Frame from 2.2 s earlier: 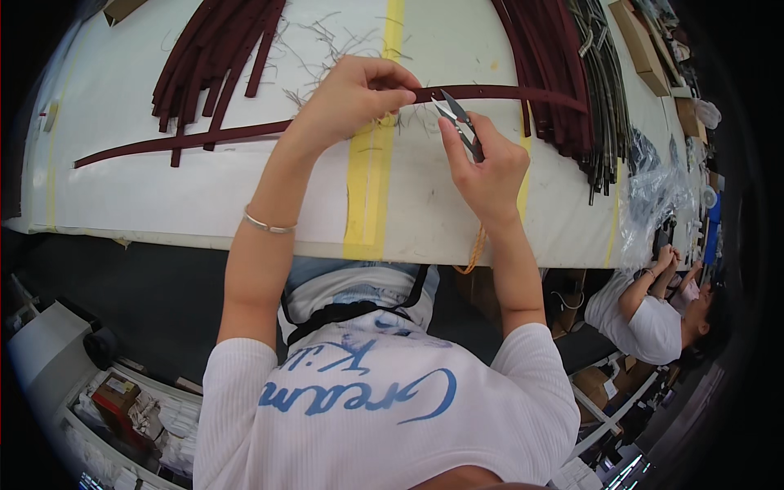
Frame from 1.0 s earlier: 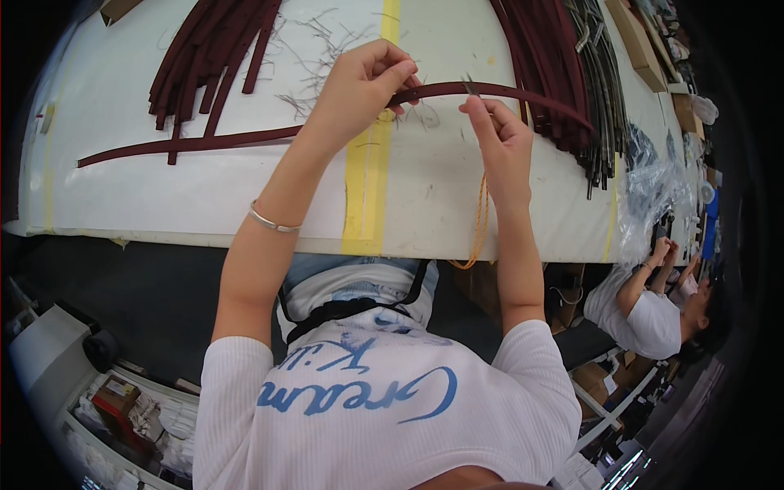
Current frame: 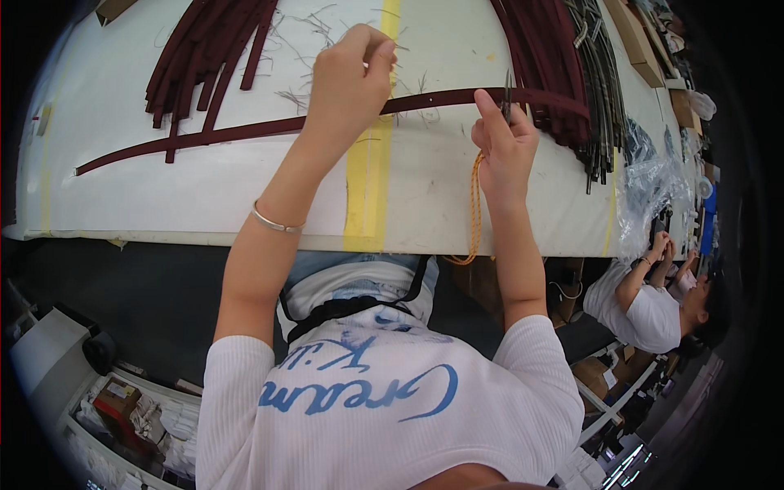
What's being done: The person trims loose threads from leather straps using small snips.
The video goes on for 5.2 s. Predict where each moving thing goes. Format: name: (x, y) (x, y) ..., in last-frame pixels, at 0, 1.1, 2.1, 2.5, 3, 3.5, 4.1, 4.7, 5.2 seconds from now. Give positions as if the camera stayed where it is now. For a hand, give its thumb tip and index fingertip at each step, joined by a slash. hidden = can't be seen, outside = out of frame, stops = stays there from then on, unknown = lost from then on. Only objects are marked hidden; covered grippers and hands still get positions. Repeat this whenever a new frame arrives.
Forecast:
thread snips with orange cord: (507, 103) (458, 113) (460, 111) (429, 122) (530, 100) (544, 100) (476, 108) (466, 112) (453, 112)
left hand: (399, 55)/(398, 57) (414, 95)/(407, 97) (414, 62)/(421, 73) (423, 70)/(427, 81) (404, 55)/(406, 61) (418, 96)/(421, 84) (413, 67)/(409, 73) (423, 72)/(416, 74) (426, 74)/(418, 75)
right hand: (480, 95)/(491, 126) (438, 113)/(457, 111) (449, 107)/(449, 113) (415, 126)/(434, 126) (504, 90)/(499, 107) (522, 86)/(530, 127) (457, 105)/(460, 108) (444, 110)/(457, 120) (437, 113)/(456, 129)

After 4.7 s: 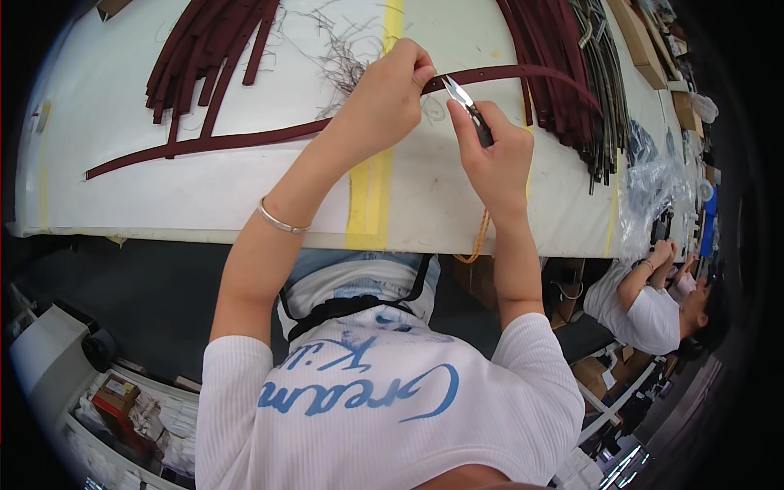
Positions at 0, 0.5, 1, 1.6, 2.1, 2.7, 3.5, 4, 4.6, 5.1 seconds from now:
long burgundy strap: (361, 111) (362, 112) (364, 116) (372, 100) (372, 96) (374, 105) (362, 78) (363, 88) (390, 98) (395, 81)
thread snips with orange cord: (472, 110) (459, 110) (523, 85) (546, 103) (547, 110) (543, 97) (551, 103) (546, 107) (537, 107) (606, 124)
clump of thread trimmings: (349, 73) (349, 73) (349, 73) (349, 73) (349, 73) (349, 73) (325, 45) (337, 36) (346, 3) (346, 3)
left hand: (429, 69)/(422, 71) (433, 72)/(424, 71) (438, 72)/(430, 78) (386, 42)/(377, 47) (335, 17)/(328, 3) (265, 99)/(276, 73) (370, 109)/(365, 69) (353, 47)/(347, 58) (424, 50)/(419, 34) (366, 95)/(371, 86)
right hand: (450, 108)/(463, 118) (442, 110)/(462, 127) (508, 80)/(498, 100) (515, 95)/(519, 120) (517, 98)/(515, 118) (517, 89)/(527, 127) (524, 91)/(530, 137) (520, 93)/(527, 136) (514, 93)/(517, 129) (594, 121)/(584, 84)

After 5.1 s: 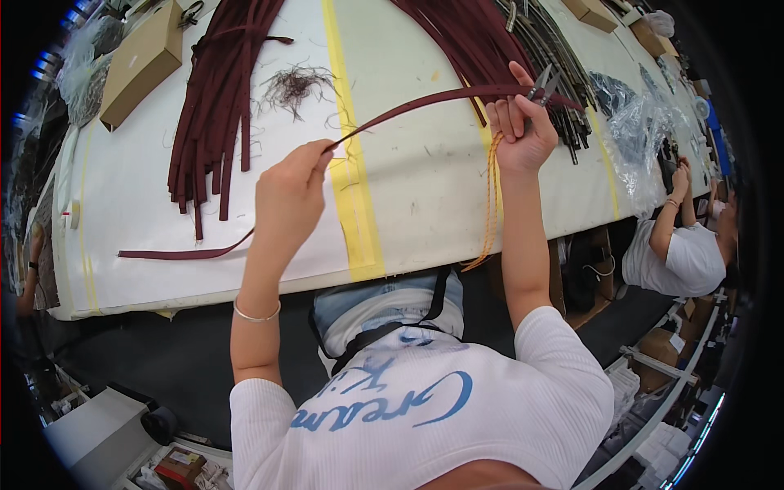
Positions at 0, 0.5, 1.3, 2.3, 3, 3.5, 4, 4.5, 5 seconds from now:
long burgundy strap: (345, 137) (336, 148) (335, 167) (325, 176) (325, 174) (319, 172) (327, 174) (325, 170) (322, 168)
thread snips with orange cord: (540, 91) (489, 90) (474, 99) (451, 128) (481, 117) (471, 107) (454, 117) (466, 115) (448, 132)
left hand: (328, 155)/(330, 147) (256, 129)/(252, 125) (412, 118)/(411, 122) (396, 113)/(395, 118) (385, 107)/(385, 111) (361, 101)/(352, 100) (425, 136)/(434, 122) (413, 120)/(418, 118) (402, 110)/(407, 109)
right hand: (527, 95)/(507, 66) (473, 87)/(493, 127) (453, 103)/(476, 139) (432, 130)/(449, 135) (449, 109)/(460, 118) (448, 110)/(444, 116) (436, 129)/(432, 134) (446, 113)/(451, 124) (435, 137)/(453, 138)

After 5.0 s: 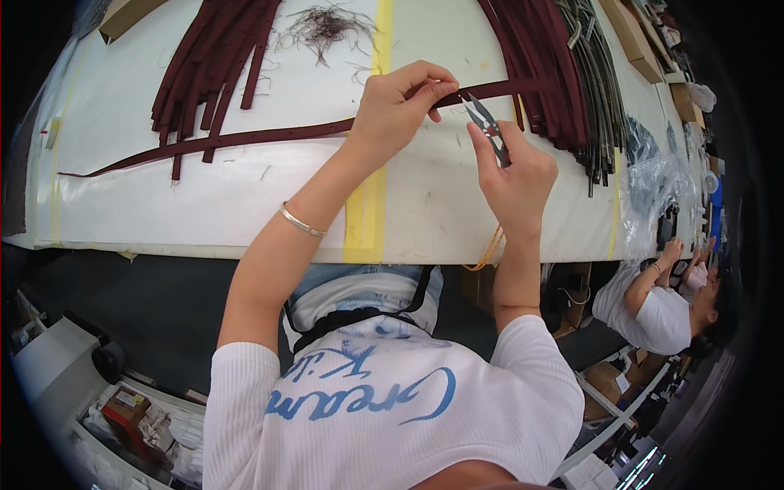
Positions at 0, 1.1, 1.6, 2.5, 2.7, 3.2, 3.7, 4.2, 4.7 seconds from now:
long burgundy strap: (337, 126) (356, 126) (357, 127) (356, 120) (356, 117) (356, 110) (349, 113) (340, 117) hidden
thread snips with orange cord: (490, 129) (537, 109) (532, 109) (548, 108) (560, 110) (568, 110) (464, 124) stops
left hand: (448, 88)/(453, 89) (388, 47)/(387, 42) (464, 117)/(464, 109) (387, 50)/(391, 60) (394, 88)/(384, 99) (410, 87)/(407, 93) (415, 79)/(413, 84) (421, 85)/(416, 88) unknown
right hand: (474, 129)/(492, 136) (513, 106)/(521, 136) (509, 106)/(505, 119) (525, 102)/(538, 145) (541, 103)/(549, 146) (555, 101)/(543, 122) (446, 122)/(464, 124) stops

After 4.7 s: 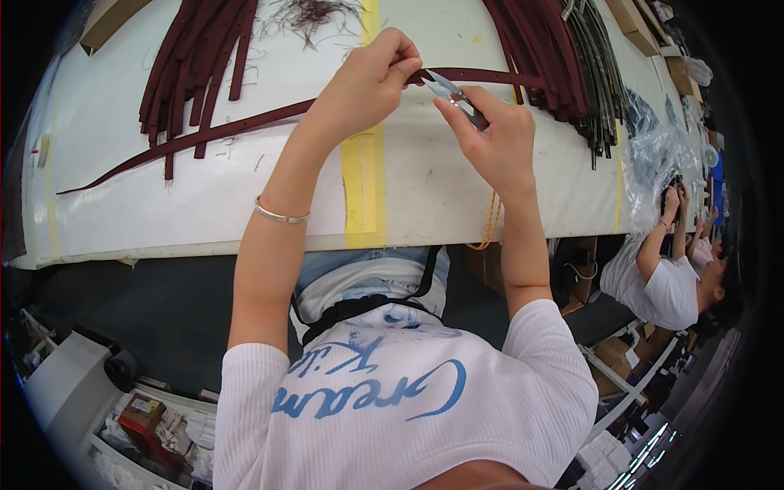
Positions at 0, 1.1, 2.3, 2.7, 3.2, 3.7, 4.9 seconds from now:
long burgundy strap: hidden (339, 106) (351, 95) (349, 98) (347, 100) (348, 102) (354, 97)
thread snips with orange cord: (459, 100) (513, 74) (554, 80) (562, 80) (473, 97) (453, 104) (554, 79)
right hand: (442, 102)/(459, 103) (492, 72)/(505, 106) (534, 72)/(544, 119) (545, 72)/(549, 115) (454, 98)/(466, 105) (440, 106)/(456, 113) (535, 71)/(545, 112)

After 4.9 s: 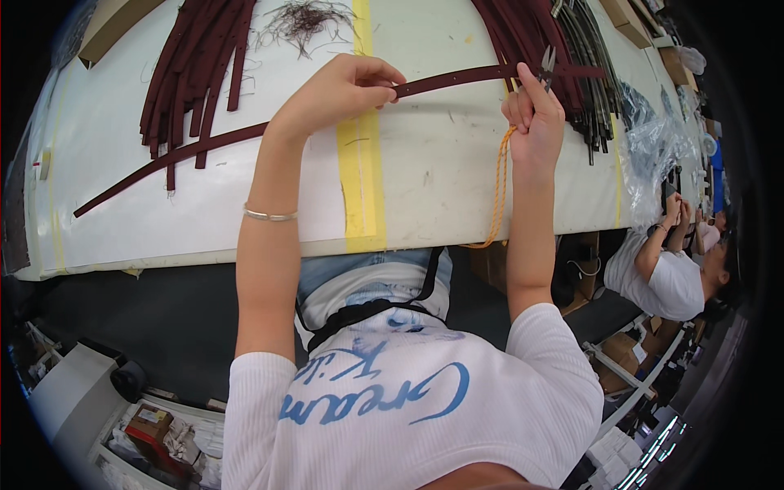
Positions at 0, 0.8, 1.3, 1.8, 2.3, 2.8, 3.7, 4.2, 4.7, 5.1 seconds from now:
long burgundy strap: (349, 104) (341, 107) (341, 118) (345, 103) (340, 106) (339, 108) (353, 106) (363, 90) stops
thread snips with orange cord: (545, 76) (440, 105) (488, 77) (511, 73) (438, 109) (468, 88) (530, 81) (543, 90) (555, 86) (565, 93)
left hand: (389, 94)/(398, 87) (388, 89)/(409, 63) (415, 92)/(417, 85) (386, 54)/(386, 65) (387, 51)/(393, 59) (388, 49)/(394, 56) (373, 70)/(383, 70) (387, 94)/(384, 80) (402, 91)/(394, 81) (397, 76)/(388, 76)
right hand: (525, 69)/(538, 109) (417, 110)/(446, 117) (469, 76)/(490, 112) (498, 72)/(510, 106) (416, 114)/(439, 121) (456, 81)/(452, 106) (504, 73)/(524, 118) (518, 76)/(529, 125) (531, 72)/(538, 119) (539, 75)/(546, 125)

